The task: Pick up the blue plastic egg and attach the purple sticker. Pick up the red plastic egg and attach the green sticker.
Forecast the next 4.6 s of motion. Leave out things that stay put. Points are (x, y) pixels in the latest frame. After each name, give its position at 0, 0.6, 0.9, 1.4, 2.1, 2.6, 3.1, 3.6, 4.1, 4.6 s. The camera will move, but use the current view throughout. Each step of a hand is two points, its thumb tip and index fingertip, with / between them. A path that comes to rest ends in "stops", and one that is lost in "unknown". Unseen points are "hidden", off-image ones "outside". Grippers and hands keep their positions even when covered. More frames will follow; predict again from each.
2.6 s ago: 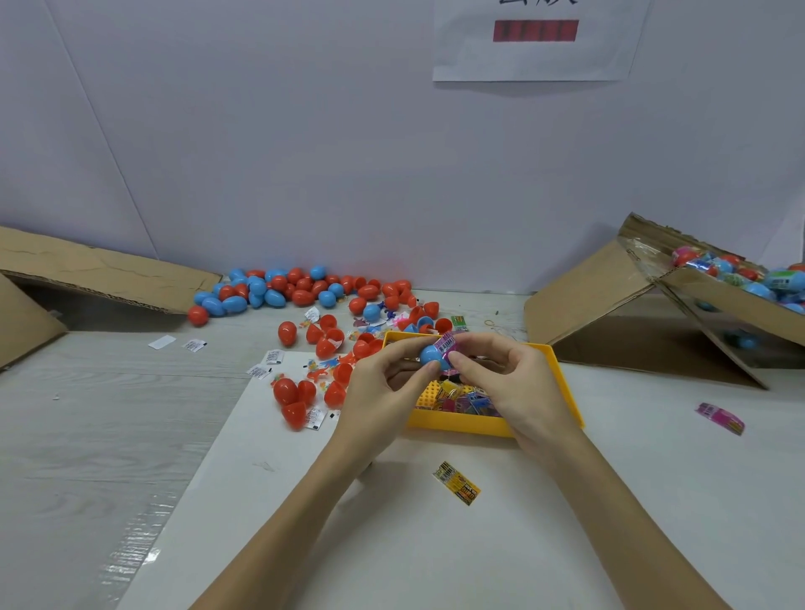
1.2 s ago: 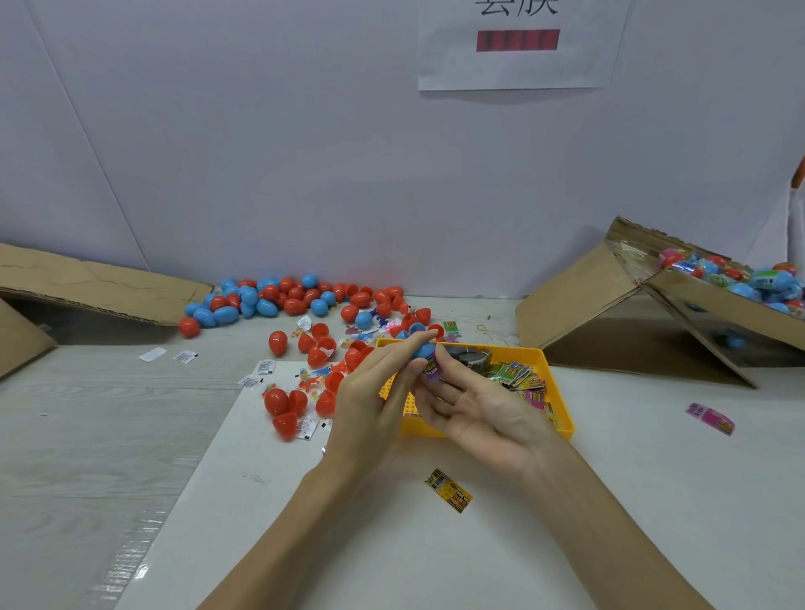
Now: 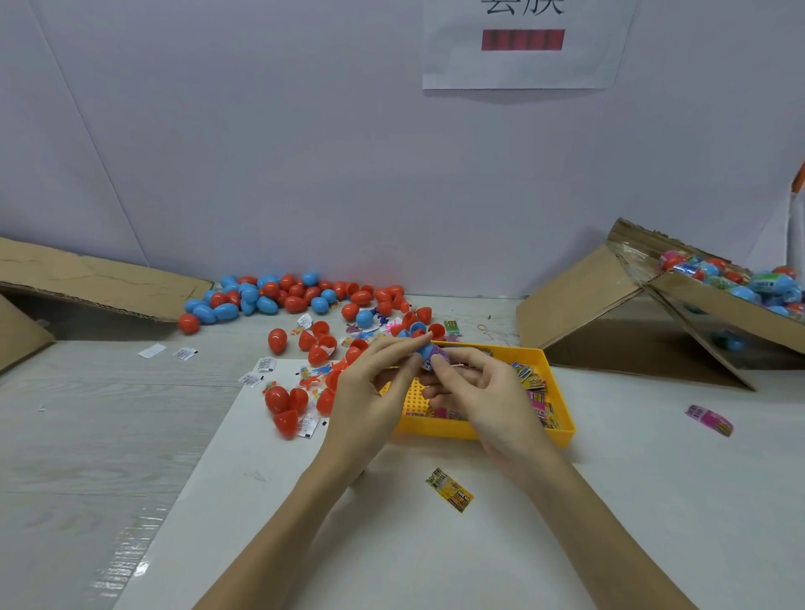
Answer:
blue plastic egg: (430, 356) (428, 362) (585, 238) (668, 263) stops
purple sticker sleeve: (439, 356) (440, 363) (586, 234) (669, 261) stops
red plastic egg: hidden hidden hidden hidden hidden (319, 330) (419, 367) (426, 361) stops
left hand: (419, 359)/(426, 331) (405, 367)/(425, 337) (410, 381)/(419, 367) (410, 379)/(415, 370) (333, 313)/(327, 303) (320, 336)/(322, 321) (427, 378)/(425, 346) (429, 367)/(429, 337) (438, 374)/(429, 335) (431, 372)/(432, 341)
right hand: (434, 357)/(430, 351) (442, 367)/(441, 351) (584, 241)/(569, 235) (475, 335)/(454, 332) (465, 343)/(446, 341) (462, 344)/(441, 344) (425, 365)/(424, 351) (438, 359)/(433, 351) (442, 353)/(435, 354) (446, 345)/(434, 352)

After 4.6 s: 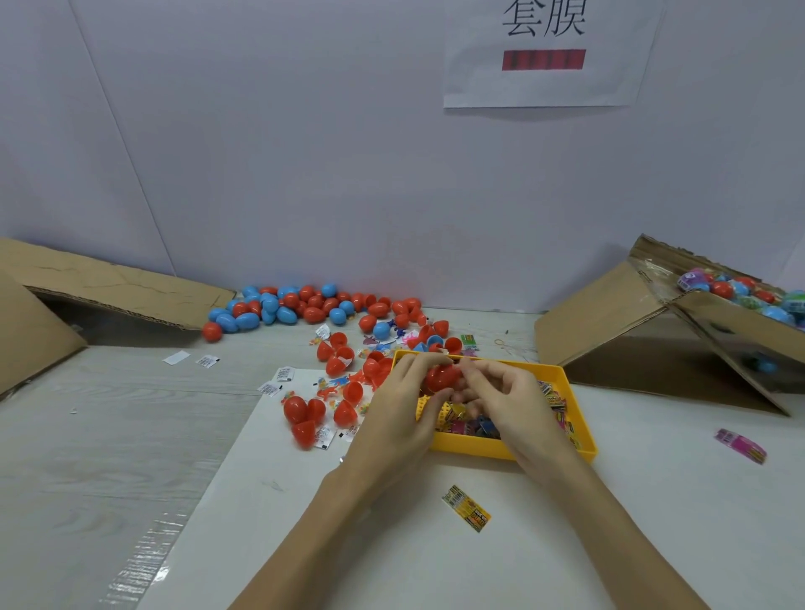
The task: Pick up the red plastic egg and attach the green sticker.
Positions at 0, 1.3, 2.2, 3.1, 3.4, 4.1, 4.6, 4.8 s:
red plastic egg: (443, 377) (438, 379) (423, 379) (423, 374) (450, 381) (446, 385) (441, 380) (440, 377)
green sticker sleeve: hidden (497, 394) (462, 371) (468, 379) (476, 375) (468, 378) (465, 384) (467, 376)
left hand: (449, 386)/(450, 355) (452, 385)/(448, 360) (456, 379)/(447, 373) (438, 375)/(448, 346) (458, 386)/(453, 362) (456, 384)/(458, 365) (448, 378)/(450, 357) (447, 374)/(447, 352)
right hand: (464, 360)/(452, 366) (504, 383)/(508, 395) (464, 373)/(451, 376) (470, 377)/(468, 387) (475, 371)/(467, 380) (466, 375)/(459, 395) (469, 371)/(458, 384) (474, 363)/(465, 373)

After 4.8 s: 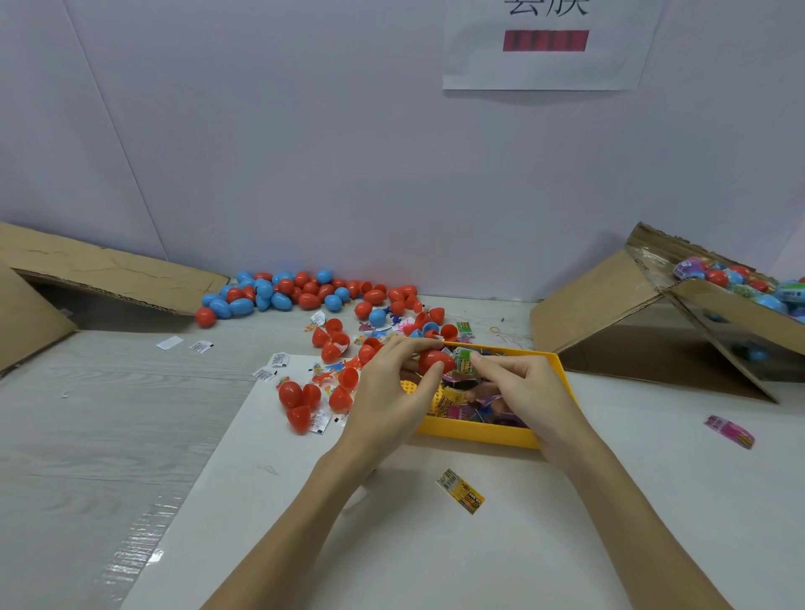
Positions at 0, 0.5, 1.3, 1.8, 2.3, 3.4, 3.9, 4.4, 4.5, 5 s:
red plastic egg: (435, 362) (444, 362) (441, 354) (436, 352) (441, 352) (461, 375) (434, 350) (441, 370) (448, 372) (453, 379)
green sticker sleeve: (463, 361) (460, 349) (455, 342) (453, 346) (432, 364) (457, 372) (441, 347) (453, 366) (455, 372) (456, 379)
left hand: (443, 360)/(443, 338) (451, 372)/(442, 338) (440, 358)/(438, 332) (440, 356)/(435, 331) (447, 369)/(441, 322) (439, 363)/(452, 336) (439, 357)/(439, 324) (452, 386)/(451, 352) (449, 390)/(452, 356) (449, 391)/(456, 363)
right hand: (470, 349)/(461, 358) (457, 355)/(450, 353) (461, 357)/(456, 332) (452, 358)/(450, 334) (456, 350)/(450, 341) (456, 351)/(434, 352) (460, 359)/(439, 357) (438, 365)/(446, 356) (436, 370)/(449, 364) (433, 376)/(454, 377)

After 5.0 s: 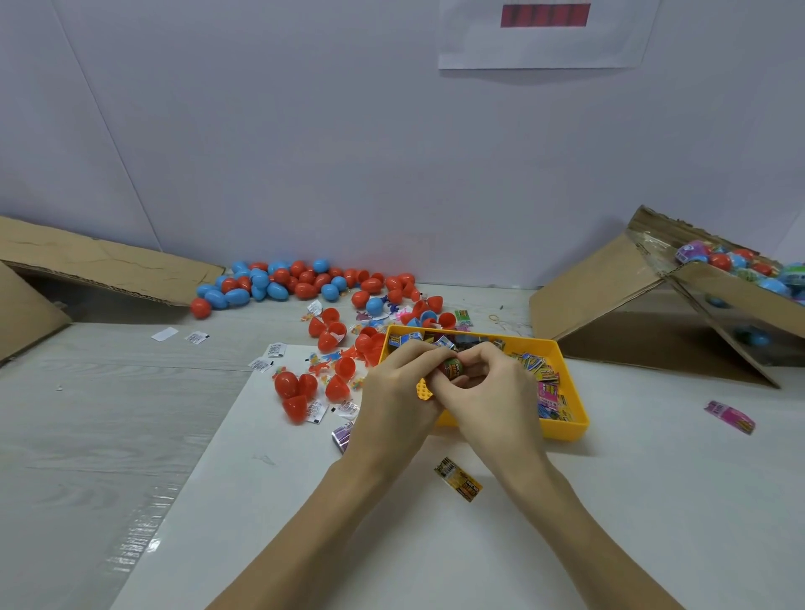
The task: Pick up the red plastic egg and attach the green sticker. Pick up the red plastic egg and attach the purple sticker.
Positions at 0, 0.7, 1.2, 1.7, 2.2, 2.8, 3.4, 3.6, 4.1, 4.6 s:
red plastic egg: (450, 367) (435, 344) (438, 347) (593, 234) hidden hidden hidden hidden hidden hidden
green sticker sleeve: (453, 367) (442, 343) (445, 347) (593, 226) hidden hidden hidden hidden hidden hidden
red plastic egg: (200, 308) (200, 308) (200, 308) (200, 308) (200, 308) (226, 308) (251, 307) (356, 314) (436, 352) (436, 345)
left hand: (446, 379)/(453, 351) (440, 355)/(442, 313) (436, 352)/(437, 322) (413, 364)/(419, 350) (419, 365)/(411, 339) (237, 307)/(225, 287) (247, 318)/(259, 299) (364, 324)/(360, 302) (435, 366)/(437, 332) (433, 356)/(433, 332)
right hand: (429, 365)/(451, 365) (445, 346)/(450, 336) (451, 346)/(441, 350) (592, 241)/(570, 238) (474, 333)/(456, 328) (474, 335)/(456, 332) (470, 338)/(452, 335) (467, 338)/(449, 335) (447, 337)/(437, 355) (458, 333)/(445, 344)

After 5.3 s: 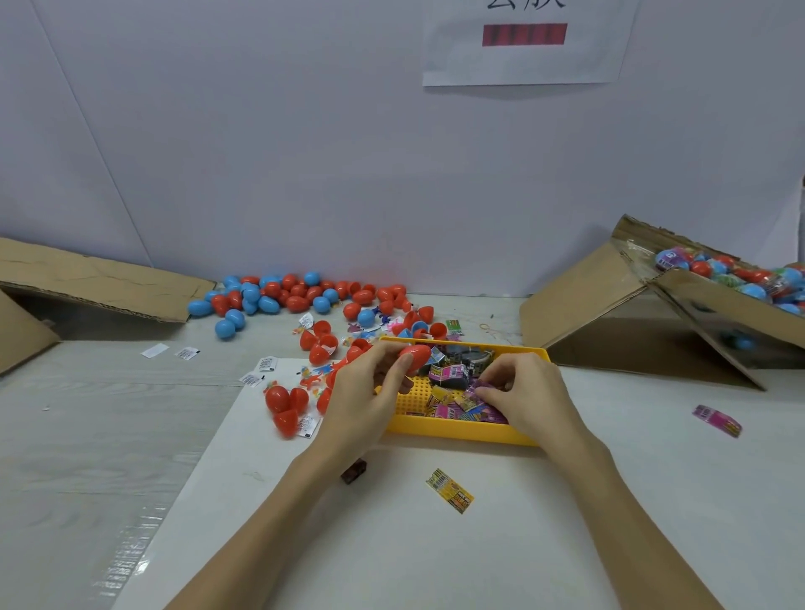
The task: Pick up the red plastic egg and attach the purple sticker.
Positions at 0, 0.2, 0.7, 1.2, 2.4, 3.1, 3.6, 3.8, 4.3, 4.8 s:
red plastic egg: (414, 357) (415, 359) (408, 363) (394, 368) (402, 376) (427, 368) (422, 360) (424, 360) (423, 350) (418, 354)
purple sticker sleeve: (478, 391) (481, 369) (446, 367) (435, 370) (434, 374) (446, 364) (437, 346) (435, 354) (429, 352) (422, 365)
blue sticker sleeve: hidden hidden (452, 361) (426, 361) (430, 358) (423, 381) (418, 399) stops
left hand: (408, 358)/(412, 348) (410, 359)/(413, 350) (419, 362)/(432, 349) (422, 367)/(418, 360) (428, 377)/(427, 364) (435, 376)/(424, 343) (423, 362)/(422, 339) (424, 362)/(424, 340) (425, 359)/(419, 320) (405, 354)/(413, 325)
right hand: (472, 387)/(481, 380) (484, 364)/(481, 364) (460, 354)/(440, 365) (454, 344)/(434, 354) (438, 367)/(436, 367) (449, 349)/(444, 360) (443, 353)/(444, 341) (440, 356)/(439, 343) (437, 349)/(425, 343) (424, 349)/(408, 353)

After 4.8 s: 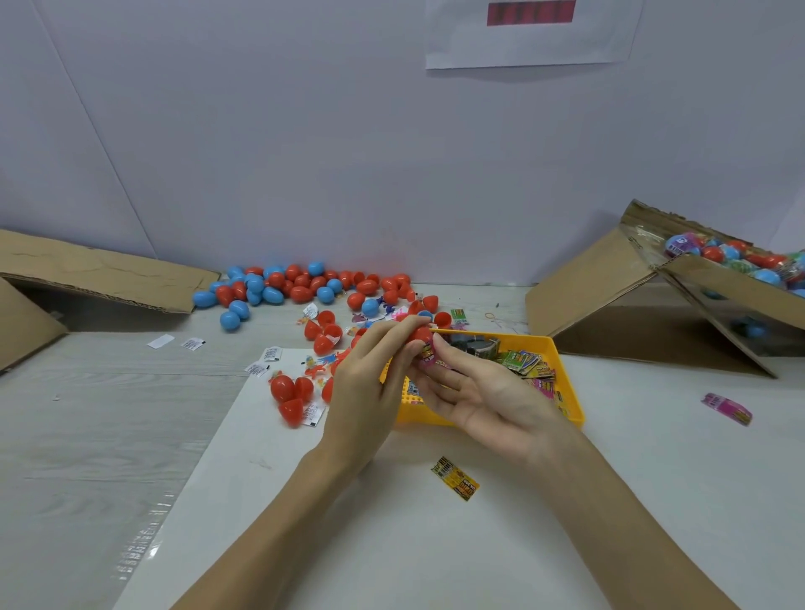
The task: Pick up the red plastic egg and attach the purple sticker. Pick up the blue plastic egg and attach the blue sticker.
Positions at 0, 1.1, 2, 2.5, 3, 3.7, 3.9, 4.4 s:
red plastic egg: (421, 340) (427, 343) (421, 344) (447, 353) (735, 224) hidden hidden hidden
purple sticker sleeve: (426, 353) (432, 354) (430, 342) (446, 351) (734, 222) hidden hidden hidden
left hand: (409, 343)/(416, 313) (423, 344)/(428, 313) (424, 351)/(421, 324) (427, 376)/(435, 333) (420, 376)/(424, 367) (426, 375)/(420, 354) (372, 315)/(371, 307) (238, 331)/(237, 319)
right hand: (429, 337)/(412, 341) (431, 337)/(427, 324) (437, 345)/(428, 326) (436, 364)/(445, 342) (661, 209)/(636, 219) (470, 335)/(451, 340) (468, 338)/(449, 342) (462, 339)/(444, 344)

